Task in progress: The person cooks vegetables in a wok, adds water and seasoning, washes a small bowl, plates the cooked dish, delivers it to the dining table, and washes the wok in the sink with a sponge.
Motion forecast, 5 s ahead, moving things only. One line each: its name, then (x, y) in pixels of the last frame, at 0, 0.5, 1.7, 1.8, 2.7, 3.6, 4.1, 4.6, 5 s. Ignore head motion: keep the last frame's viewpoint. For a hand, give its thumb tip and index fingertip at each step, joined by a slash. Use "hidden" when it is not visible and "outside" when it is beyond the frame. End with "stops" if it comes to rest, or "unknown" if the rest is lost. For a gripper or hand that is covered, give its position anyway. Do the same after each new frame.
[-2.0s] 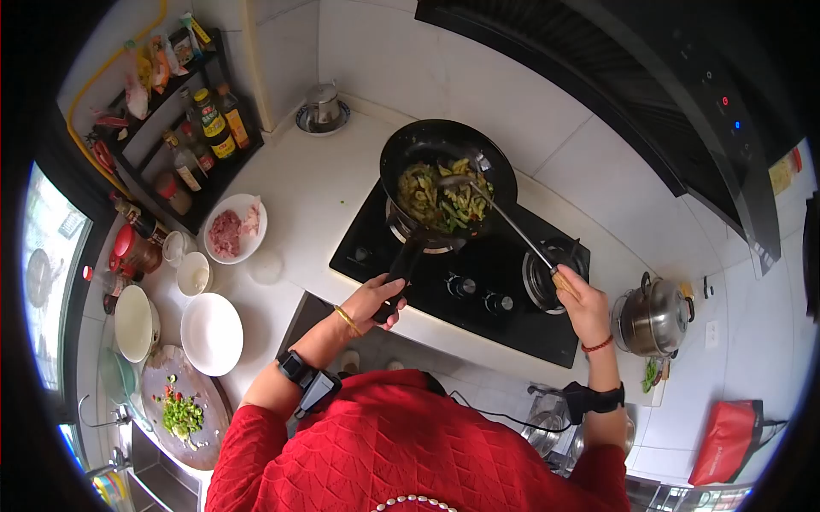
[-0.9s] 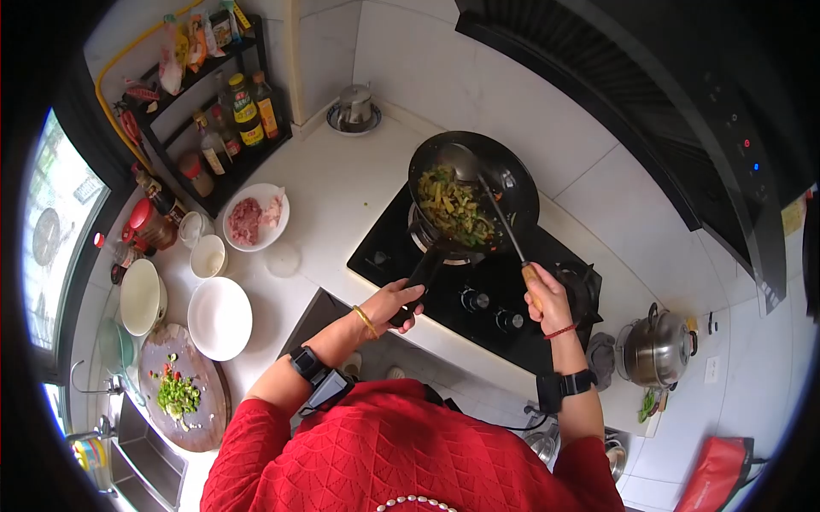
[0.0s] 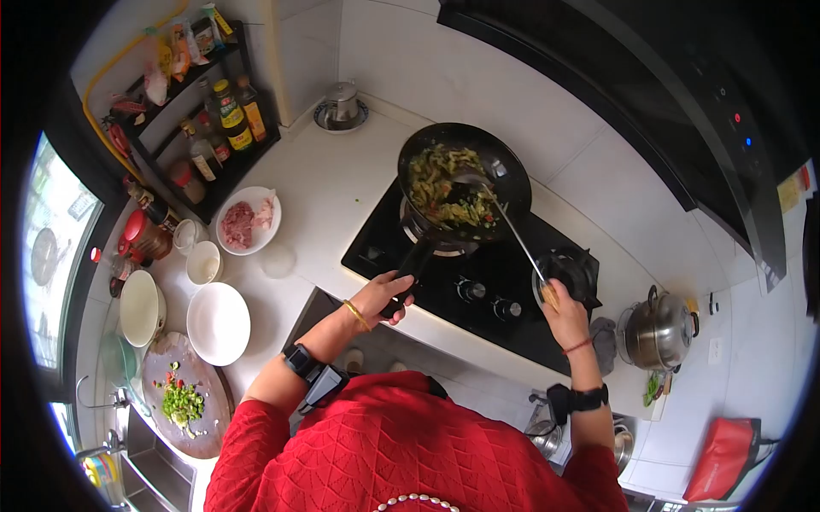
steel ladle with wooden handle: (515, 236) (513, 232) (504, 246) (514, 229) (567, 252) (543, 235) (534, 229) (514, 224) (497, 232)
left hand: (411, 277)/(416, 284) (407, 276)/(412, 283) (410, 277)/(414, 285) (408, 276)/(412, 284) (410, 277)/(415, 284) (294, 199)/(302, 200) (174, 110)/(152, 116) (169, 73)/(159, 60) (160, 67)/(146, 71)
right hand: (544, 306)/(551, 282) (544, 299)/(548, 275) (549, 315)/(552, 288) (557, 301)/(556, 280) (629, 327)/(632, 299) (595, 297)/(592, 283) (578, 288)/(576, 278) (534, 293)/(539, 283) (498, 304)/(512, 288)

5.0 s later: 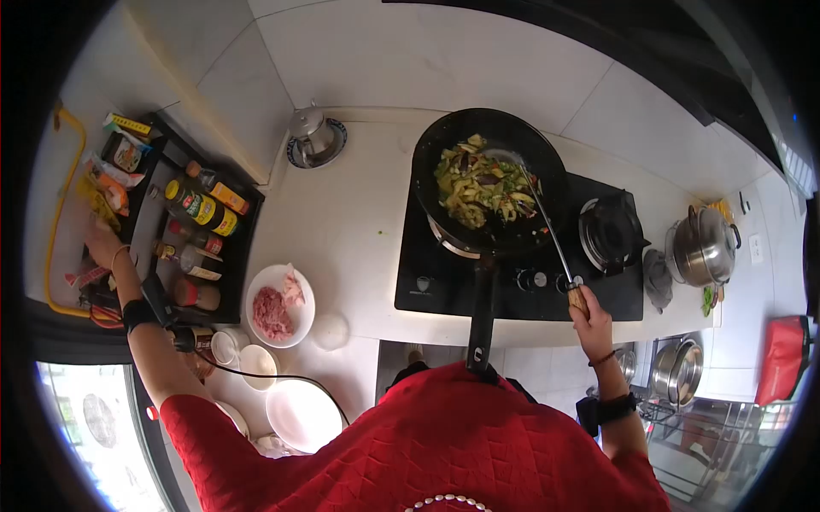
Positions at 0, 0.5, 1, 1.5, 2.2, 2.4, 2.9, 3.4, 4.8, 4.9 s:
steel ladle with wooden handle: (550, 229) (569, 244) (611, 284) (627, 353) (564, 263) (566, 264) (591, 288) (600, 275) (612, 322) (603, 339)
pink and green plastic MSG bag: (87, 221) (67, 273) (441, 375) (453, 459) (335, 447) (341, 441) (363, 423) (368, 433) (354, 380) (351, 371)
left hand: (98, 213)/(88, 223) (72, 295)/(68, 281) (445, 413)/(411, 388) (384, 492)/(355, 449) (342, 486)/(340, 453) (347, 481)/(344, 451) (361, 467)/(358, 437) (367, 475)/(363, 445) (348, 430)/(333, 393) (343, 423)/(327, 388)
right hand: (574, 308)/(582, 285) (600, 289)/(605, 262) (475, 475)/(448, 411) (483, 465)/(449, 458) (566, 315)/(585, 284) (573, 315)/(583, 286) (610, 340)/(614, 313) (630, 330)/(627, 307) (662, 373)/(645, 351) (663, 387)/(642, 366)

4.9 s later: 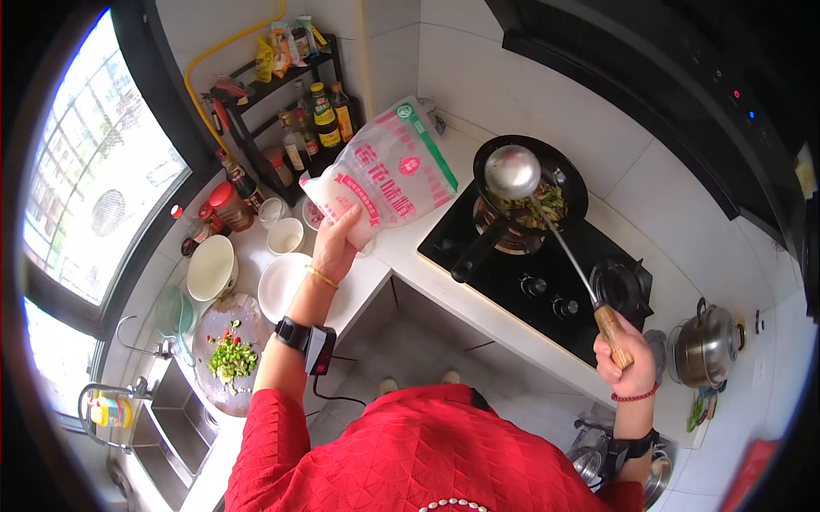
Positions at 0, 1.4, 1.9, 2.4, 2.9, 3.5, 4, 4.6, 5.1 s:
steel ladle with wooden handle: (564, 248) (461, 274) (465, 274) (470, 273) (578, 221) (567, 224) (513, 231) hidden hidden
pink and green plastic MSG bag: (387, 174) (346, 197) (350, 195) (347, 190) (319, 177) (326, 168) (312, 116) (250, 81) (262, 72)
left hand: (354, 207)/(358, 193) (328, 218)/(322, 207) (333, 216)/(330, 209) (330, 216)/(329, 208) (310, 216)/(330, 204) (311, 206)/(349, 199) (293, 155)/(327, 148) (224, 182)/(244, 178) (159, 320)/(152, 321)
right hand: (620, 331)/(601, 308) (552, 341)/(518, 319) (555, 338)/(522, 316) (563, 331)/(526, 313) (598, 310)/(602, 272) (593, 297)/(597, 266) (513, 226)/(506, 193) (260, 100)/(263, 111) (270, 65)/(271, 69)

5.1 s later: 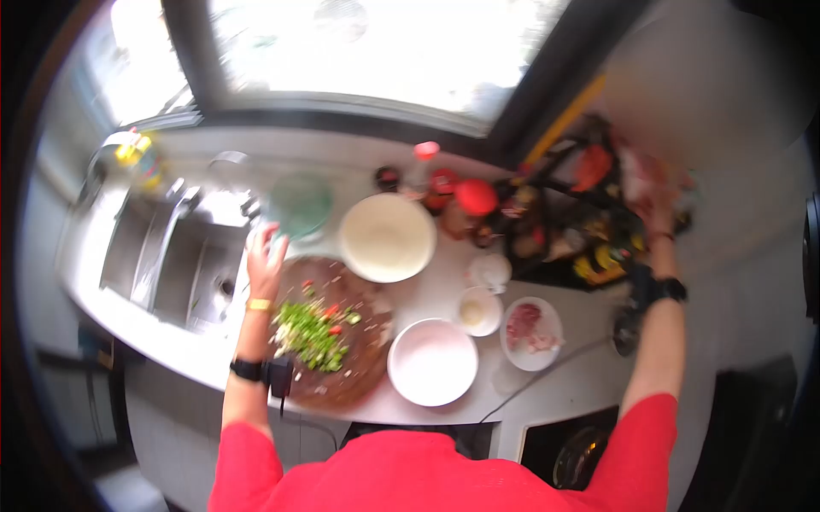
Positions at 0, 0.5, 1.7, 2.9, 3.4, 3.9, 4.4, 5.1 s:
pink and green plastic MSG bag: (641, 177) hidden (660, 204) stops
translucent green water scoop: (299, 206) (302, 207) (500, 351) (586, 383) (599, 406) (600, 407) (631, 444) (645, 486)
left hand: (285, 239)/(275, 225) (292, 246)/(288, 252) (462, 422)/(471, 405) (552, 440)/(552, 432) (561, 460)/(561, 451) (560, 460)/(561, 452) (599, 486)/(594, 480) (618, 504)/(614, 501)
right hand: (654, 189)/(648, 188) (667, 330)/(672, 309) outside outside outside outside outside outside

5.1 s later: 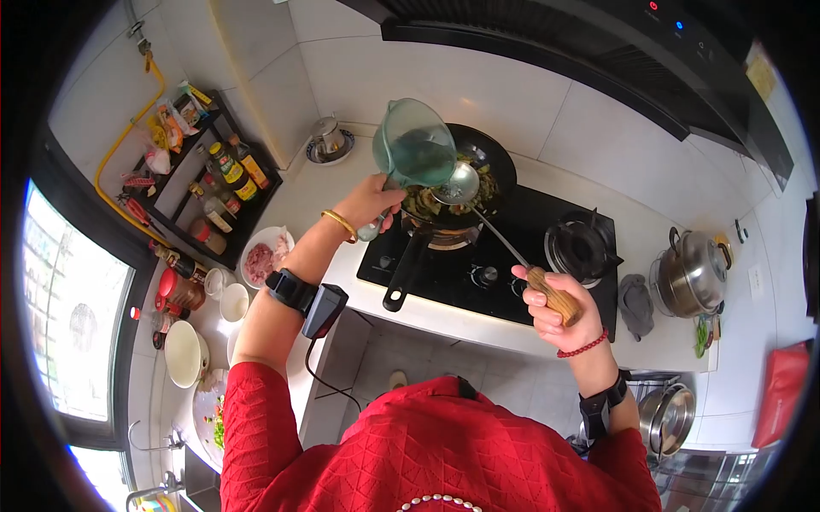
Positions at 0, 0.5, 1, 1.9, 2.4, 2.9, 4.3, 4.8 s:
steel ladle with wooden handle: (505, 243) (489, 248) (490, 207) (515, 190) (497, 185) (522, 212) (526, 194) (512, 239)
translucent green water scoop: (414, 146) (402, 146) (320, 158) (260, 212) (263, 216) (272, 214) (281, 209) (285, 203)
left hand: (405, 194)/(393, 203) (395, 197)/(386, 201) (316, 210)/(319, 216) (254, 270)/(264, 268) (257, 276)/(267, 274) (264, 274)/(275, 271) (270, 271)/(281, 270) (273, 266)/(283, 264)
right hand: (553, 274)/(523, 271) (545, 278)/(511, 277) (500, 245)/(495, 237) (551, 255)/(552, 226) (517, 233)/(518, 212) (607, 259)/(585, 229) (573, 254)/(570, 229) (590, 295)/(578, 270)

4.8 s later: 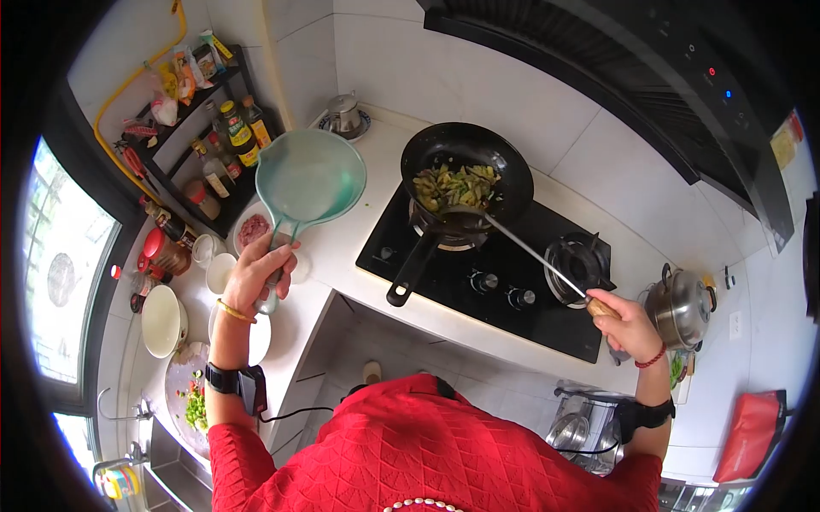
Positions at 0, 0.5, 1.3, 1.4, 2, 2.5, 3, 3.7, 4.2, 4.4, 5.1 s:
steel ladle with wooden handle: (533, 255) (523, 222) (530, 231) (541, 228) (550, 253) (545, 267) (516, 243) (534, 228) (501, 223) (513, 260) (483, 235)
translucent green water scoop: (309, 179) (316, 182) (313, 187) (324, 183) (421, 141) (461, 143) (402, 125) (162, 296) (134, 390) (132, 382) (132, 382)
left hand: (286, 246)/(296, 246) (291, 252)/(301, 251) (292, 255)/(301, 253) (302, 248)/(311, 247) (395, 190)/(390, 200) (441, 189)/(427, 193) (389, 166)/(387, 173) (172, 330)/(187, 325) (144, 400)/(150, 395) (142, 396)/(149, 391) (137, 412)/(138, 411)
right hand: (599, 320)/(590, 295) (545, 269)/(542, 254) (595, 288)/(586, 261) (598, 290)/(594, 263) (593, 312)/(576, 299) (594, 302)/(572, 297) (568, 272)/(547, 276) (571, 271)/(564, 250) (571, 286)/(566, 257) (585, 323)/(580, 288) (505, 288)/(508, 269)

